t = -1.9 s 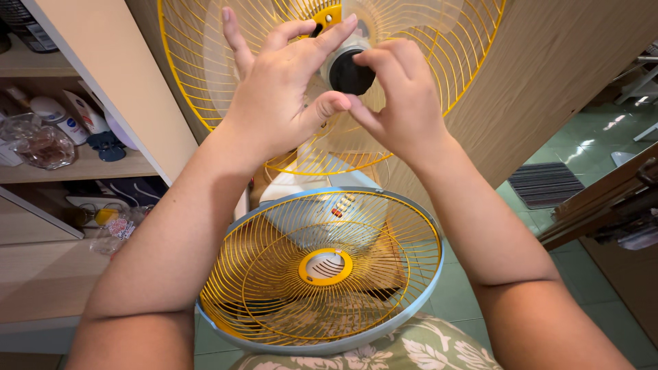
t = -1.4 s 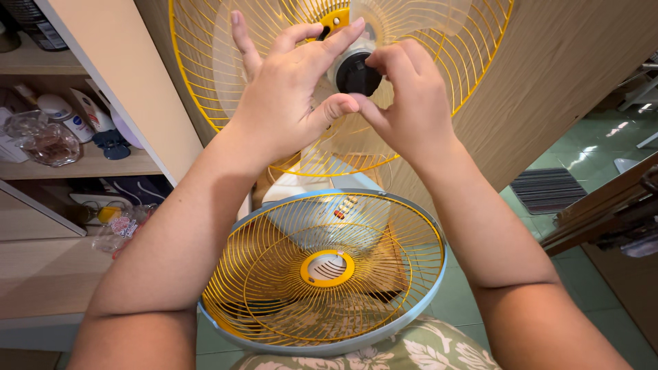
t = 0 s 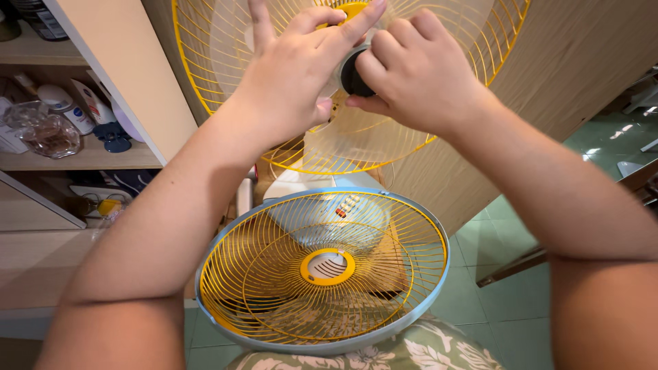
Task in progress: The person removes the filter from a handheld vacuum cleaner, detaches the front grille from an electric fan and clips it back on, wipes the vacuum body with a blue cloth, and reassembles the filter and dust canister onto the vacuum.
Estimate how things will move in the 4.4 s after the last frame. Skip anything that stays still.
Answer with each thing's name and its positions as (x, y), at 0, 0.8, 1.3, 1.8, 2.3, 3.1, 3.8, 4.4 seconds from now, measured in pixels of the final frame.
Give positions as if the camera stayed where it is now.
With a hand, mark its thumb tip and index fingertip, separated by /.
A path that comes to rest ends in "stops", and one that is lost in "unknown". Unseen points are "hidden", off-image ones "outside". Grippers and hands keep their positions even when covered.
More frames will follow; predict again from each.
yellow front fan grille with pink center: (325, 267) (325, 267) (325, 267) (325, 267) (325, 270) (352, 191) (380, 136) (399, 159)
left hand: (330, 101)/(377, 1) (332, 103)/(368, 2) (333, 103)/outside (251, 181)/(260, 139) (228, 287)/(225, 227) (229, 235)/(224, 185) (260, 212)/(221, 145) (245, 233)/(231, 154)
right hand: (351, 103)/(383, 67) (343, 91)/(385, 79) (352, 98)/(392, 63) (442, 149)/(454, 148) (416, 264)/(411, 195) (450, 220)/(453, 188) (465, 223)/(434, 202) (564, 195)/(525, 166)

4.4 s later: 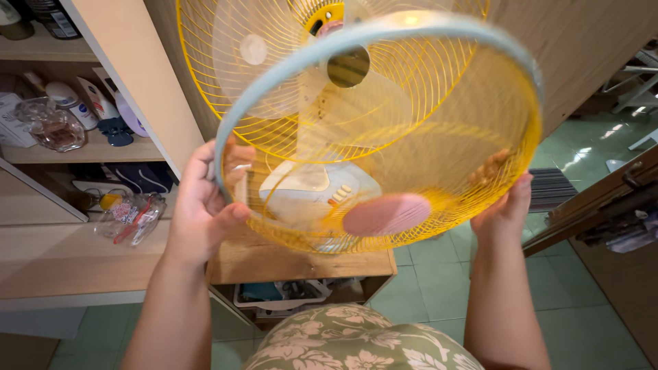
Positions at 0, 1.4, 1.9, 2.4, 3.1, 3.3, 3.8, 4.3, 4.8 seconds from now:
yellow front fan grille with pink center: (380, 144) (328, 103) (351, 98) (354, 56) (353, 47) (352, 48) (352, 51) (352, 55) (353, 66)
left hand: (242, 211)/(228, 143) (190, 181)/(197, 174) (190, 160)/(202, 146) (186, 104)/(182, 85) (196, 97)/(195, 81) (200, 101)/(199, 83) (201, 103)/(195, 83) (201, 102)/(195, 78) (194, 105)/(204, 85)
right hand: (534, 180)/(502, 155) (473, 141)/(494, 103) (497, 145)/(510, 101) (498, 109)/(514, 67) (479, 100)/(494, 63) (480, 103)/(494, 66) (476, 103)/(489, 69) (475, 102)/(490, 68) (480, 107)/(468, 74)

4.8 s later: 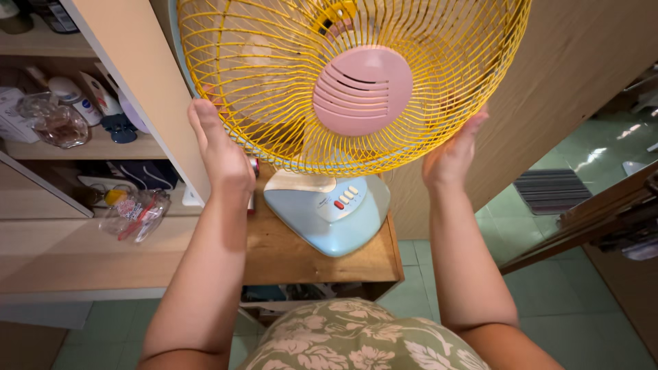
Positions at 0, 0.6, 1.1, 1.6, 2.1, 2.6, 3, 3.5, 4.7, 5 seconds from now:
yellow front fan grille with pink center: (355, 72) (351, 82) (351, 85) (352, 89) (354, 91) (351, 87) (343, 71) (343, 70) (332, 74) (344, 73)
left hand: (192, 109)/(203, 86) (290, 173)/(277, 132) (324, 181)/(313, 157) (321, 183)/(312, 158) (325, 183)/(313, 162) (323, 185)/(312, 159) (317, 179)/(309, 166) (316, 176)/(310, 163) (311, 175)/(310, 169) (305, 180)/(276, 144)
right hand: (487, 116)/(476, 80) (403, 159)/(393, 141) (373, 168)/(369, 155) (371, 171)/(372, 156) (372, 173)/(371, 159) (424, 155)/(419, 139) (412, 150)/(412, 137) (417, 150)/(419, 131) (442, 116)/(438, 103) (449, 117)/(445, 103)

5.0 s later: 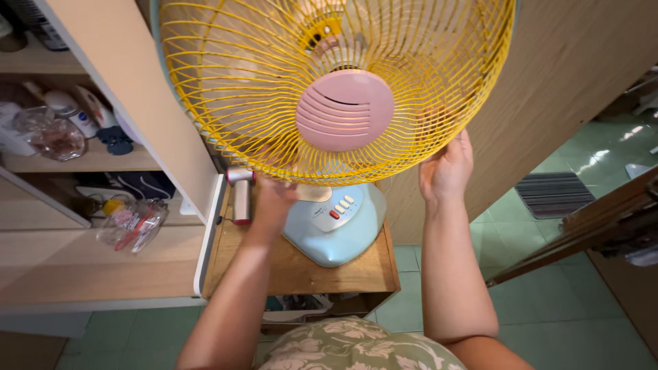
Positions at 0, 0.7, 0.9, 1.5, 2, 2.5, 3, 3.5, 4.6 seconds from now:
yellow front fan grille with pink center: (339, 82) (345, 90) (345, 98) (345, 113) (350, 118) (353, 112) (353, 90) stops
left hand: (302, 189)/(273, 152) (151, 86)/(212, 73) (144, 97)/(206, 81) (153, 137)/(204, 105) (197, 174)/(243, 131) (260, 180)/(288, 154) (223, 168)/(192, 138) (309, 139)/(217, 98) (316, 150)/(225, 113)
right hand: (449, 125)/(445, 110) (452, 125)/(437, 106) (451, 133)/(436, 112) (460, 152)/(426, 117) (443, 154)/(420, 125) (388, 167)/(362, 147) (476, 167)/(487, 141) (369, 138)/(407, 97) (443, 116)/(487, 84)

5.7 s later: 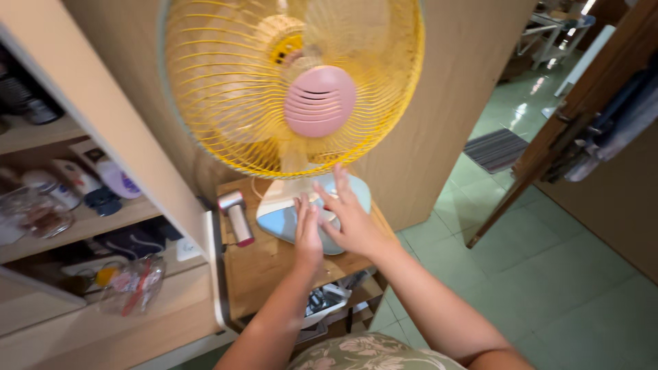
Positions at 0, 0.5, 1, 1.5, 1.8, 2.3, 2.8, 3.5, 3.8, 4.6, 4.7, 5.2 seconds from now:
left hand: (312, 205)/(305, 190) (412, 192)/(456, 178) outside outside outside outside outside outside outside outside outside unknown
right hand: (321, 222)/(318, 184) (592, 235)/(509, 208) outside outside outside outside outside outside outside outside outside unknown

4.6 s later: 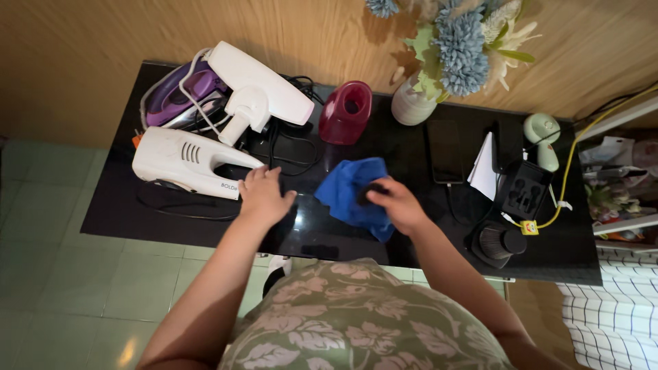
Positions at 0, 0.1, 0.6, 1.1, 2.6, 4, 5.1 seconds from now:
blue cloth: (355, 195) (353, 194) (378, 168) stops
black round vacuum filter: (498, 243) (498, 243) (504, 243) (472, 217) (301, 135) (346, 168) (430, 121)
white handheld vacuum body: (195, 163) (195, 163) (195, 163) (195, 163) (195, 163) (229, 150) (237, 179)
left hand: (295, 195)/(277, 166) (298, 194)/(288, 165) (414, 222)/(428, 204) (400, 219)/(414, 182) (317, 158)/(290, 118) (280, 198)/(275, 182) (296, 234)/(281, 212)
right hand: (366, 189)/(362, 183) (359, 194)/(358, 185) (498, 219)/(511, 211) (490, 220)/(489, 213) (305, 123)/(302, 105) (337, 195)/(362, 142) (407, 126)/(461, 96)

